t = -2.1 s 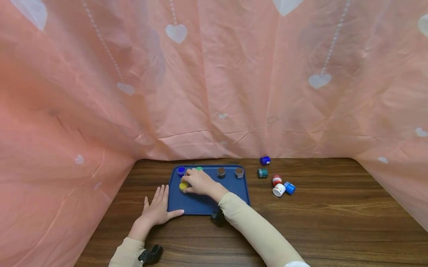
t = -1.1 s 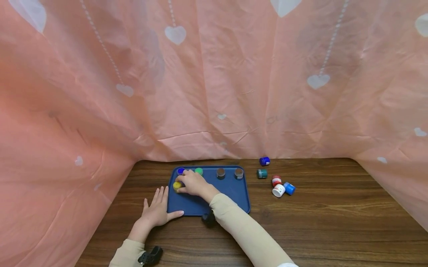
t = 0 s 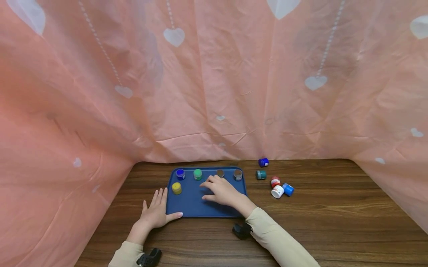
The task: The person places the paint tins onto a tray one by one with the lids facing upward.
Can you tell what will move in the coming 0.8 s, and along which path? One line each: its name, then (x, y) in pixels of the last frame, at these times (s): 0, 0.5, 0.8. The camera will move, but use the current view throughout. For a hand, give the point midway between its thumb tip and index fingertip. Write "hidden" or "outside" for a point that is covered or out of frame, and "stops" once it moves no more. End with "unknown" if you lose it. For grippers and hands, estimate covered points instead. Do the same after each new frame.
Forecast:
right hand: (205, 193) (219, 196) (228, 195)

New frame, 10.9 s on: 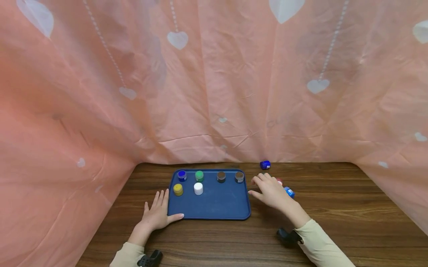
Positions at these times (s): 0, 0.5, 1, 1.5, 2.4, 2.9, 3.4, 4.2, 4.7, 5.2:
light blue paint tin: (289, 193) (288, 192) (287, 192) (286, 191) (285, 192) (282, 193) (274, 192) (257, 192) (244, 190) (230, 188)

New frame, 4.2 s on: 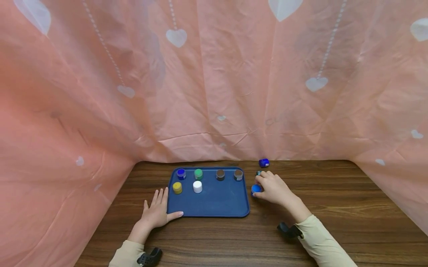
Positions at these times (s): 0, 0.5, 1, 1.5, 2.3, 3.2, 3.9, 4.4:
light blue paint tin: (256, 190) (243, 188) (229, 186) (223, 186) stops
right hand: (259, 191) (246, 189) (232, 187) (225, 187) (222, 186) (237, 185) (254, 182) (265, 178)

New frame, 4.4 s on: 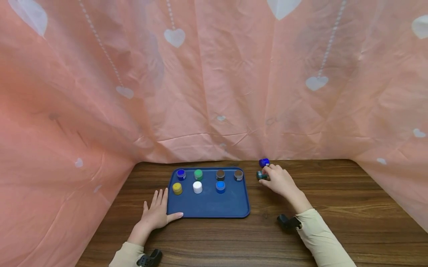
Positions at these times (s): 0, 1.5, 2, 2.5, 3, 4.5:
red paint tin: hidden (271, 179) (267, 180) (259, 182) (249, 183) (240, 186)
right hand: (265, 179) (273, 182) (271, 184) (263, 183) (252, 183) (243, 187)

